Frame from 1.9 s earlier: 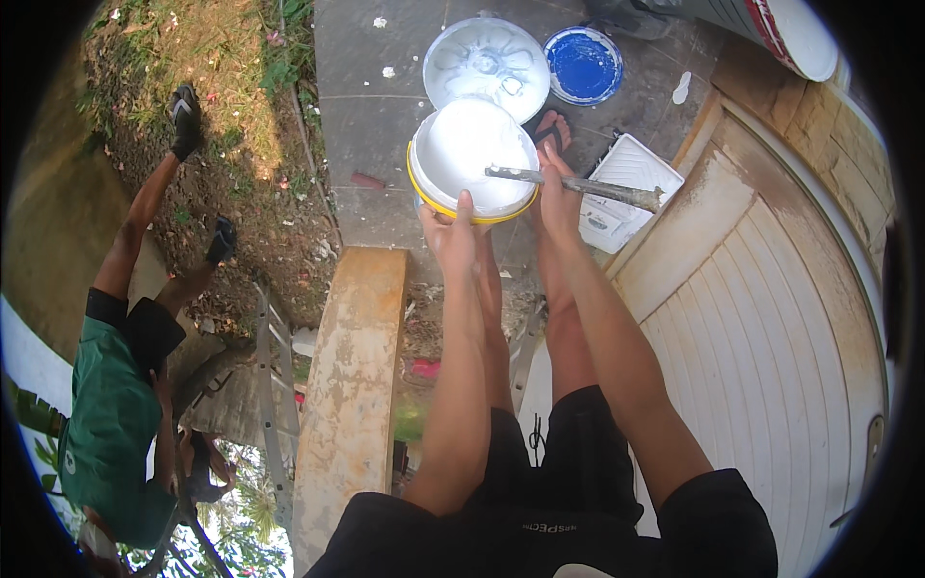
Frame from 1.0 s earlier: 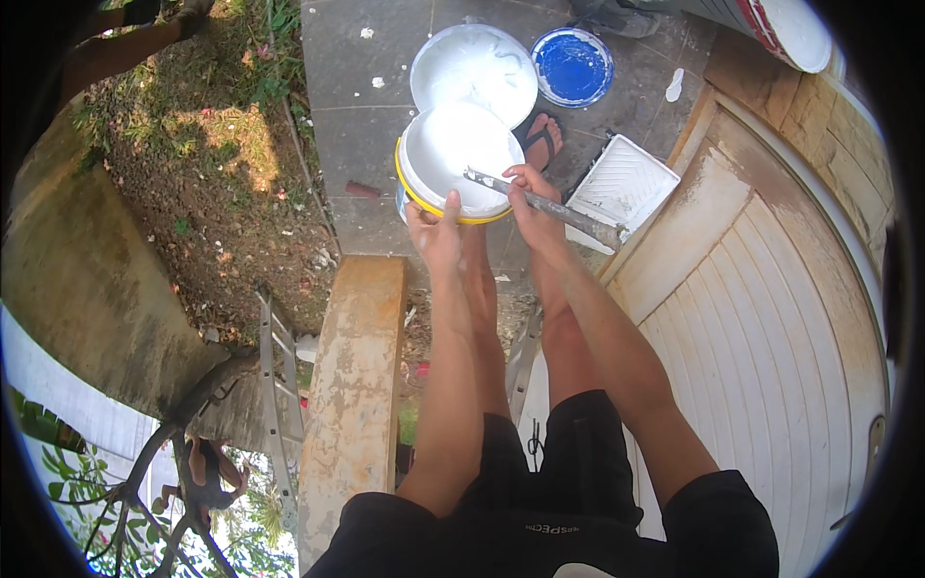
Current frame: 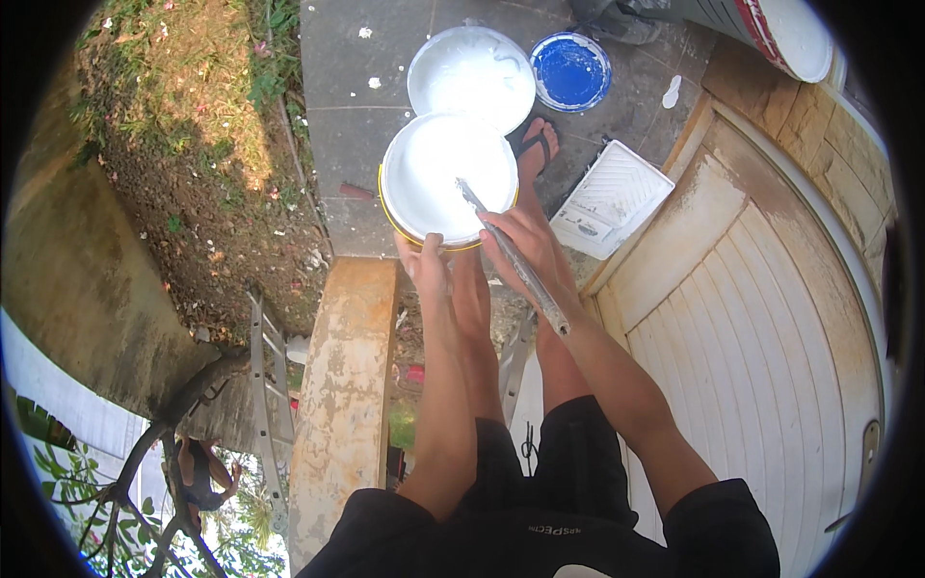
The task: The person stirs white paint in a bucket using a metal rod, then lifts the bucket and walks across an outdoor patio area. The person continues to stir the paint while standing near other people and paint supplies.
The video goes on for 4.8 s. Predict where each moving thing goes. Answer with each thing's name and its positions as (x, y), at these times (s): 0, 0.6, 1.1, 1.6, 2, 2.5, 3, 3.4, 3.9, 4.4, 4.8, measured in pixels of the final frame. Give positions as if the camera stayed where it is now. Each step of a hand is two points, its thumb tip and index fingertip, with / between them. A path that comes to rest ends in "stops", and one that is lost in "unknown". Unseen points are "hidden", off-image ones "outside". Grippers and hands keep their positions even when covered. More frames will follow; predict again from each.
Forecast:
white paint bucket with yellow handle: (448, 179) (452, 168) (455, 163) (444, 179) (444, 179) (441, 200) (451, 197) (445, 205) (435, 221) (424, 220) (359, 183)
metal stirring rod: (512, 254) (514, 218) (506, 232) (518, 241) (523, 256) (527, 263) (548, 255) (540, 263) (530, 273) (528, 258) (470, 157)
left hand: (435, 233)/(408, 212) (452, 192)/(430, 192) (446, 202)/(421, 198) (431, 231)/(403, 204) (433, 232)/(407, 205) (424, 257)/(396, 218) (436, 252)/(413, 213) (428, 258)/(404, 214) (421, 265)/(405, 230) (413, 263)/(397, 230) (364, 230)/(343, 205)
right hand: (488, 233)/(487, 216) (492, 200)/(490, 193) (486, 215)/(481, 202) (511, 211)/(519, 186) (504, 242)/(500, 220) (546, 206)/(537, 181) (533, 178)/(519, 138) (511, 160)/(482, 127) (487, 138)/(458, 126) (504, 69)/(479, 82) (527, 85)/(517, 75)

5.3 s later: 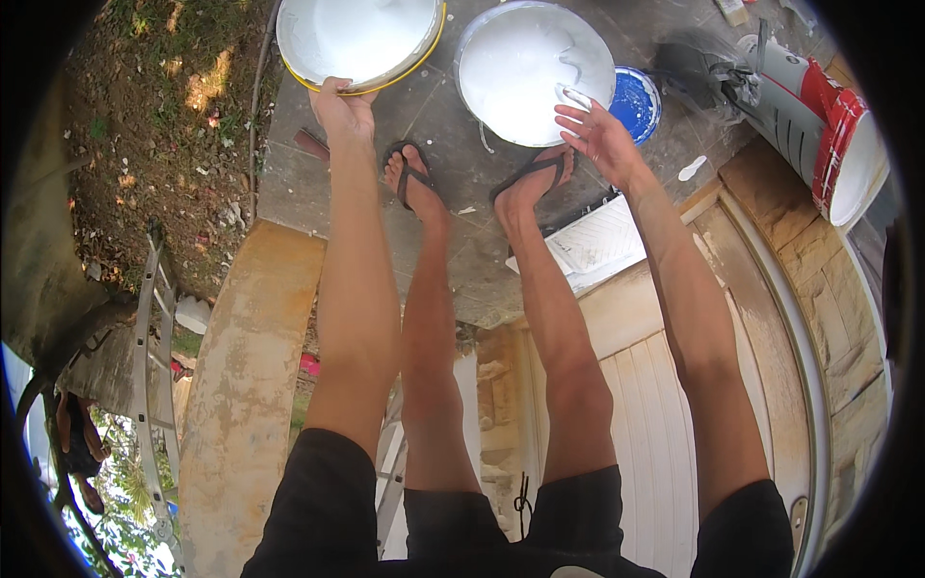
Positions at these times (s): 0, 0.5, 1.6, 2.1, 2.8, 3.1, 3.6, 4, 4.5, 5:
white paint bucket with yellow handle: (360, 36) (373, 52) stops
translucent white paint bucket: (533, 72) (533, 72) (533, 72) (533, 72) (533, 72) (533, 72) (533, 72) (533, 72) (532, 100) (554, 99)
metal stirring rod: (506, 120) (486, 85) (486, 85) (486, 85) (555, 103) (631, 164) (563, 197) (618, 203) (676, 138) (683, 134)
left hand: (345, 81)/(320, 56) (454, 158)/(442, 138) (495, 122)/(483, 119) (475, 214)/(452, 198) (389, 350)/(376, 325) (371, 362)/(354, 339) (378, 378)/(361, 352) (403, 335)/(380, 304) (505, 130)/(466, 106) (521, 152)/(489, 117)
right hand: (583, 109)/(569, 94) (581, 112)/(559, 97) (594, 172)/(586, 119) (507, 132)/(531, 72) (649, 157)/(626, 137) (699, 233)/(682, 209) (560, 204)/(555, 187) (613, 206)/(611, 187) (692, 121)/(669, 108) (685, 93)/(638, 99)

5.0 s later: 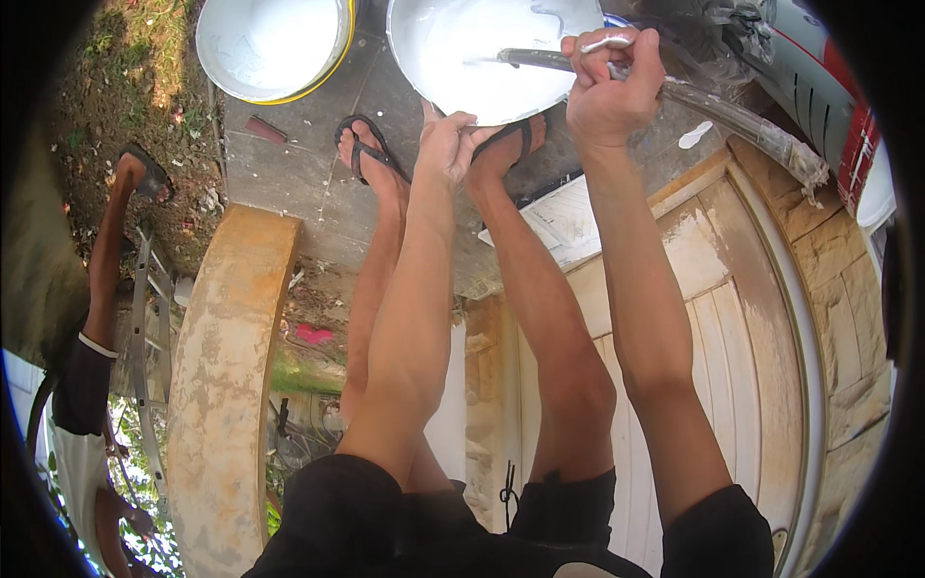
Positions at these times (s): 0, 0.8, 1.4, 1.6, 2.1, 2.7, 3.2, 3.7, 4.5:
translucent white paint bucket: (493, 52) hidden outside outside outside outside outside outside (507, 570)
metal stirring rod: (658, 85) outside outside outside outside outside outside outside outside
left hand: (474, 118)/(441, 81) outside outside outside outside (445, 573)/(520, 559) outside/(537, 555) outside/(533, 556) (426, 502)/(510, 485)
right hand: (661, 32)/(595, 42) outside outside outside outside outside outside outside outside/(415, 568)

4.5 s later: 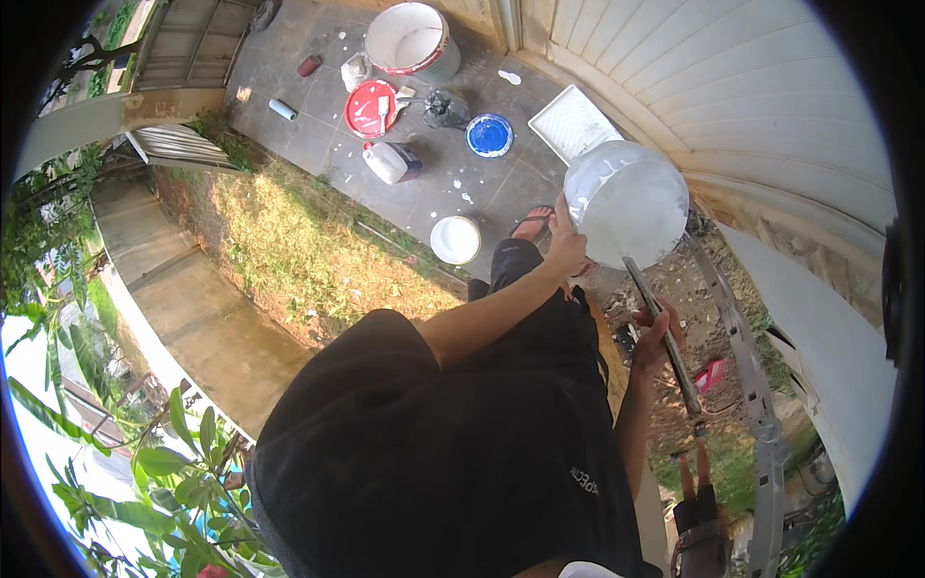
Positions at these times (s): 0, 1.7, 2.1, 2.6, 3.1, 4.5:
translucent white paint bucket: (626, 204) (625, 208) (628, 205) (632, 221) stops
metal stirring rod: (659, 321) (646, 341) (643, 346) (645, 340) (648, 363) (660, 335)
right hand: (669, 310)/(656, 297) (658, 337)/(647, 318) (653, 337)/(643, 316) (660, 339)/(651, 317) (660, 346)/(652, 329) (671, 337)/(657, 327)

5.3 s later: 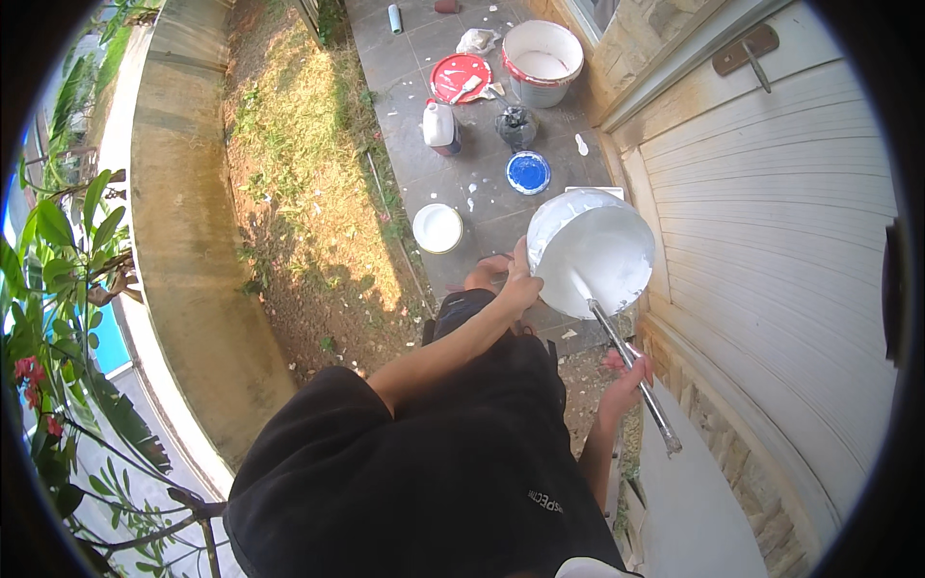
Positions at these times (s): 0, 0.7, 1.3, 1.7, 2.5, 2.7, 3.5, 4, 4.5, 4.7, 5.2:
translucent white paint bucket: (590, 253) (430, 245) (365, 283) (331, 272) (305, 222) (305, 222) (321, 285) (331, 273) (373, 296) (410, 318) (418, 361)
metal stirring rod: (623, 351) (518, 261) (389, 201) (334, 169) (325, 209) (333, 189) (304, 253) (338, 186) (319, 205) (334, 235) (345, 288)
left hand: (536, 283)/(523, 235) (439, 306)/(404, 296) (399, 329)/(376, 327) (374, 307)/(366, 303) (348, 243)/(348, 239) (351, 236)/(347, 232) (372, 291)/(371, 293) (382, 261)/(373, 273) (429, 267)/(423, 286) (463, 287)/(458, 287) (475, 338)/(481, 335)
right hand: (641, 358)/(626, 347) (519, 251)/(512, 253) (381, 241)/(384, 233) (319, 201)/(319, 195) (379, 117)/(368, 107) (463, 68)/(460, 78) (531, 76)/(538, 83) (510, 76)/(512, 77) (410, 64)/(421, 65) (387, 93)/(399, 93) (401, 165)/(404, 165)

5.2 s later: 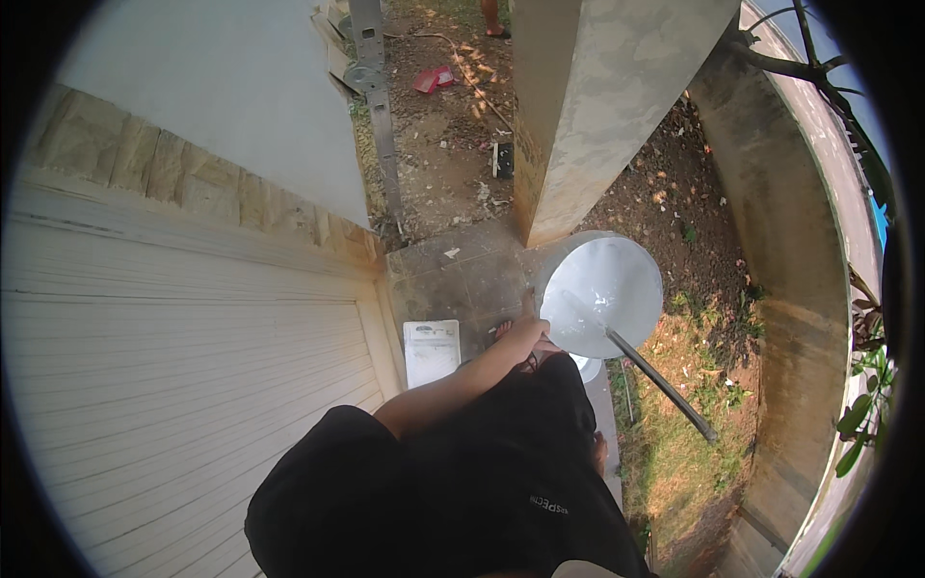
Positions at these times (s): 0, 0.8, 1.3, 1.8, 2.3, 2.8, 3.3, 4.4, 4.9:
translucent white paint bucket: (600, 295) (677, 247) (679, 221) (682, 217) (678, 222) (681, 221) (688, 206) (680, 210) (678, 213)
metal stirring rod: (653, 377) (746, 304) (746, 285) (729, 288) (720, 289) (701, 291) (708, 286) (700, 290) (698, 298)
left hand: (547, 326)/(541, 313) (638, 261)/(634, 244) (645, 230)/(639, 215) (649, 221)/(636, 197) (642, 220)/(633, 194) (647, 223)/(638, 189) (655, 213)/(647, 175) (642, 217)/(633, 184) (639, 222)/(629, 189)
right hand: (598, 436)/(596, 431) (753, 287)/(737, 277) (743, 259)/(733, 254) (731, 267)/(718, 276) (724, 269)/(709, 275) (708, 281)/(701, 284) (714, 281)/(704, 285) (711, 295)/(695, 296) (708, 292)/(694, 292)

